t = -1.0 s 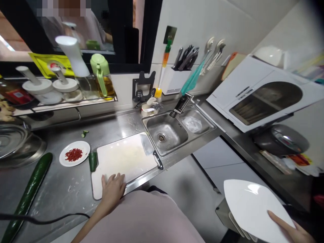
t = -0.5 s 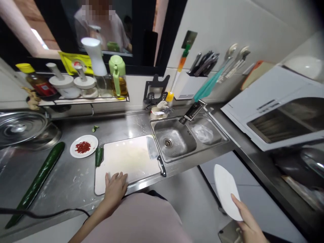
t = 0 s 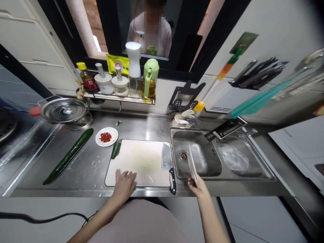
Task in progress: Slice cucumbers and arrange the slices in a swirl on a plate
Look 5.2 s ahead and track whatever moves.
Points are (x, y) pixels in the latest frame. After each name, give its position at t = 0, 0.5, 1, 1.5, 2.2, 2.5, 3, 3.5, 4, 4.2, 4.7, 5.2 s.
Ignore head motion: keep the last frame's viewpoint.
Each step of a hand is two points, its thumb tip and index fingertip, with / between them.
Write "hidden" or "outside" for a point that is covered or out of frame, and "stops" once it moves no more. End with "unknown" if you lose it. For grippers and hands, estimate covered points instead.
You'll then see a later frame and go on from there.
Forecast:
white square plate: (193, 165) (154, 135) (150, 132) stops
black-handled kitchen knife: (169, 165) (169, 165) (169, 165) (169, 165) (169, 165) (169, 165) (169, 165) (169, 165) (172, 173) (169, 171) (166, 174) (148, 174)
short cucumber piece: (116, 150) (116, 150) (116, 150) (116, 150) (116, 150) (116, 150) (116, 150) (116, 150) (118, 146) (117, 145) (134, 164) (135, 165)
left hand: (134, 180)/(136, 175) (133, 181)/(136, 174) (133, 182)/(136, 175) (135, 184)/(137, 174) (136, 183)/(138, 174) (135, 183)/(138, 174) (136, 182)/(138, 174) (132, 160)/(130, 155) (120, 149)/(114, 143) (118, 148)/(114, 141) (134, 167)/(135, 160) (135, 166)/(138, 161)
right hand: (187, 166)/(189, 167) (161, 136)/(163, 134) (157, 133)/(159, 131) unknown

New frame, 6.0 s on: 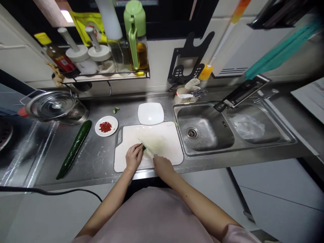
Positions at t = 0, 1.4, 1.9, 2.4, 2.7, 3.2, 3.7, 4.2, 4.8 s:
black-handled kitchen knife: (148, 151) hidden hidden (149, 147) (149, 153) (162, 159) (157, 163) (156, 158) (150, 156)
short cucumber piece: (142, 148) (143, 148) (143, 148) (143, 148) (142, 150) (138, 149) (124, 162) (124, 162) (133, 155)
thin cucumber slice: hidden hidden hidden hidden (145, 143) (149, 141) (148, 140) (128, 132) (128, 132)
left hand: (141, 149)/(143, 146) (140, 147)/(142, 146) (140, 147)/(142, 145) (140, 147)/(142, 145) (139, 147)/(142, 144) (141, 141)/(140, 135) (145, 140)/(145, 139) (126, 131)/(127, 131) (140, 150)/(141, 145)

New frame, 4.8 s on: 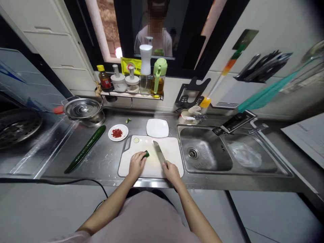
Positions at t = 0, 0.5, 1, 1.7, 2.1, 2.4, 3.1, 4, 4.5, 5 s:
black-handled kitchen knife: (160, 155) (154, 155) (152, 154) (152, 156) (152, 156) (151, 156) (152, 158) (150, 156) (156, 154) (163, 156)
left hand: (145, 158)/(147, 154) (147, 157)/(148, 154) (146, 156)/(148, 153) (146, 155)/(148, 153) (145, 155)/(148, 153) (145, 155)/(148, 153) (146, 155)/(148, 153) (145, 155)/(148, 153) (144, 155)/(144, 150) (150, 151)/(150, 147)
right hand: (164, 163)/(164, 165) (158, 163)/(158, 164) (156, 163)/(156, 164) (157, 165)/(156, 166) (158, 166)/(157, 167) (157, 165)/(156, 166) (158, 166)/(156, 167) (155, 163)/(153, 163) (163, 159)/(162, 158) (169, 159)/(166, 152)

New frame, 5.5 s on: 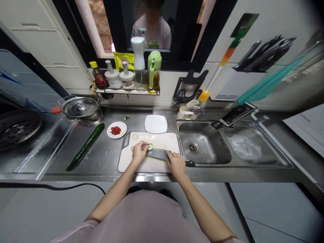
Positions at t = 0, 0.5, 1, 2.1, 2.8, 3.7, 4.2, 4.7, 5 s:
black-handled kitchen knife: (162, 155) (168, 156) (167, 155) (154, 150) (150, 154) (148, 153) stops
short cucumber piece: (134, 156) (134, 156) (134, 156) (147, 150) (148, 149) (144, 148) stops
thin cucumber slice: (150, 146) (138, 136) stops
left hand: (147, 145)/(147, 145) (137, 135)/(136, 136) (137, 135)/(136, 135) (145, 153)/(145, 149) (142, 152)/(145, 149) stops
right hand: (169, 159)/(167, 152) (177, 164)/(176, 156) (176, 163)/(174, 156) (158, 159)/(159, 161) (155, 163)/(154, 162) (155, 161)/(154, 162) stops

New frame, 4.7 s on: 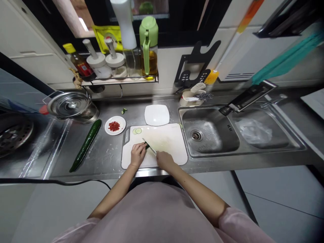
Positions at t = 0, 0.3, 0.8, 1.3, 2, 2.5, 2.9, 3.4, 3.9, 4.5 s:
black-handled kitchen knife: (151, 148) (151, 147) (155, 144) (163, 150) (166, 144) (160, 145) (152, 147) (152, 150) (151, 150) (150, 148)
thin cucumber slice: hidden hidden (150, 139) (153, 144) (142, 131) stops
left hand: (144, 147)/(147, 145) (144, 147)/(147, 145) (141, 146)/(142, 143) (153, 142)/(153, 140) (141, 130)/(141, 129) (145, 145)/(144, 143) stops
right hand: (158, 156)/(157, 156) (157, 155)/(156, 156) (161, 153)/(161, 149) (168, 157)/(166, 150) (172, 153)/(172, 148) (166, 151)/(166, 152) (159, 155)/(159, 156) stops

